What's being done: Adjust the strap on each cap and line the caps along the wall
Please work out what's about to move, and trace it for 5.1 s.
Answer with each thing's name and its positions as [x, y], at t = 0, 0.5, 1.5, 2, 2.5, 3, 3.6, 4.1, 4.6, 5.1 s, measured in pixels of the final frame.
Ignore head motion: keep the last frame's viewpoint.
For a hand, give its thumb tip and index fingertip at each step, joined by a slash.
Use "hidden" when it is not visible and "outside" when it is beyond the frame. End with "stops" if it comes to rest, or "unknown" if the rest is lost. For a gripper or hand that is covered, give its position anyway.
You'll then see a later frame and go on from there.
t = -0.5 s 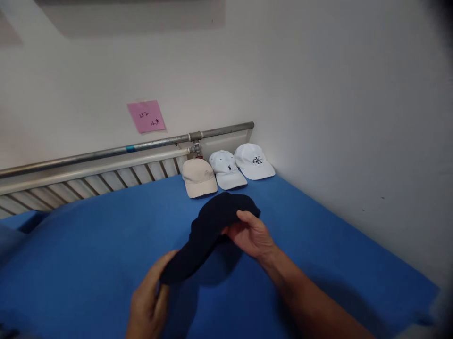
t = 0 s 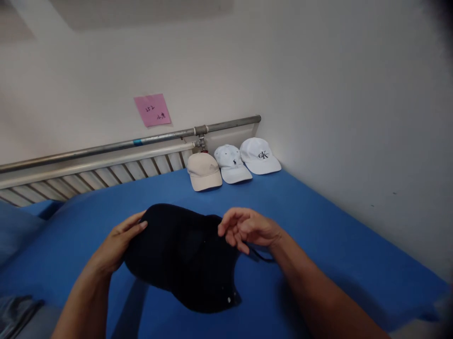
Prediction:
navy baseball cap: [184, 256] [201, 228] [192, 232] [185, 235] [190, 232] stops
left hand: [149, 219]/[149, 212] [172, 230]/[180, 217] [193, 237]/[193, 239] [181, 233]/[184, 234] [192, 235]/[192, 236] [197, 240]/[200, 243] [191, 240]/[194, 240] [187, 239]/[191, 239] [187, 238]/[190, 240] [187, 239]/[190, 243]
right hand: [237, 230]/[224, 224] [228, 219]/[216, 211] [221, 257]/[219, 263] [206, 227]/[205, 225] [212, 211]/[209, 216] [193, 241]/[199, 235] [200, 226]/[202, 233] [201, 234]/[202, 239] [201, 239]/[203, 244] [200, 239]/[204, 245]

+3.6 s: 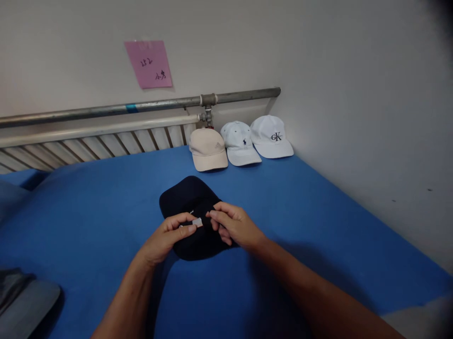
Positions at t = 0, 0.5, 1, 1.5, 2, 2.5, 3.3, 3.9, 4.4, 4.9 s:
left hand: [197, 226]/[200, 226] [192, 224]/[197, 224] [193, 223]/[195, 225] [193, 224]/[195, 229] [196, 227]/[197, 233] [199, 226]/[199, 234] [200, 234]/[199, 237] [202, 238]/[201, 242] [202, 237]/[199, 239] [190, 230]/[189, 235]
right hand: [209, 212]/[211, 219] [209, 220]/[211, 226] [209, 225]/[212, 232] [209, 226]/[212, 232] [208, 231]/[210, 236] [210, 230]/[208, 229] [214, 239]/[208, 230] [216, 241]/[208, 230] [209, 244]/[206, 233] [206, 239]/[202, 235]

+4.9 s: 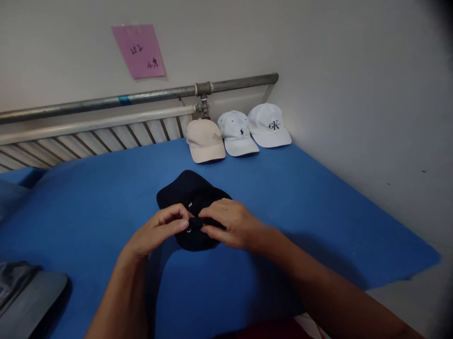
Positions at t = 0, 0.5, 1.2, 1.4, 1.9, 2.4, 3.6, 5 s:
left hand: [188, 217]/[187, 223] [190, 225]/[183, 232] [187, 232]/[193, 224] [192, 242]/[194, 234] [186, 221]/[194, 210] [190, 222]/[191, 207] [195, 224]/[193, 210] [191, 224]/[191, 215]

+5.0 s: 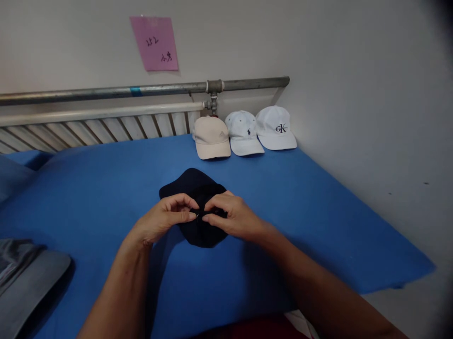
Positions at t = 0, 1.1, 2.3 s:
left hand: [197, 214]/[196, 206] [198, 214]/[200, 210] [199, 222]/[203, 219]
right hand: [205, 217]/[206, 215] [208, 219]/[205, 216] [206, 216]/[217, 223]

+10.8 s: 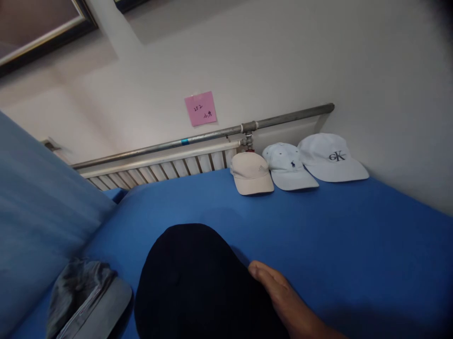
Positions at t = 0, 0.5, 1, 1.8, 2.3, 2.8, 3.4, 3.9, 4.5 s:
navy baseball cap: [202, 287] [213, 280] [236, 250] [237, 247] [251, 226] [219, 209] [217, 175] stops
right hand: [250, 266]/[261, 284] [253, 256]/[257, 270] [265, 235]/[261, 238] [260, 237]/[258, 238] [272, 224]/[269, 223] [260, 212]/[258, 212] [260, 214]/[254, 216] [259, 216]/[253, 217] [254, 218]/[250, 218]

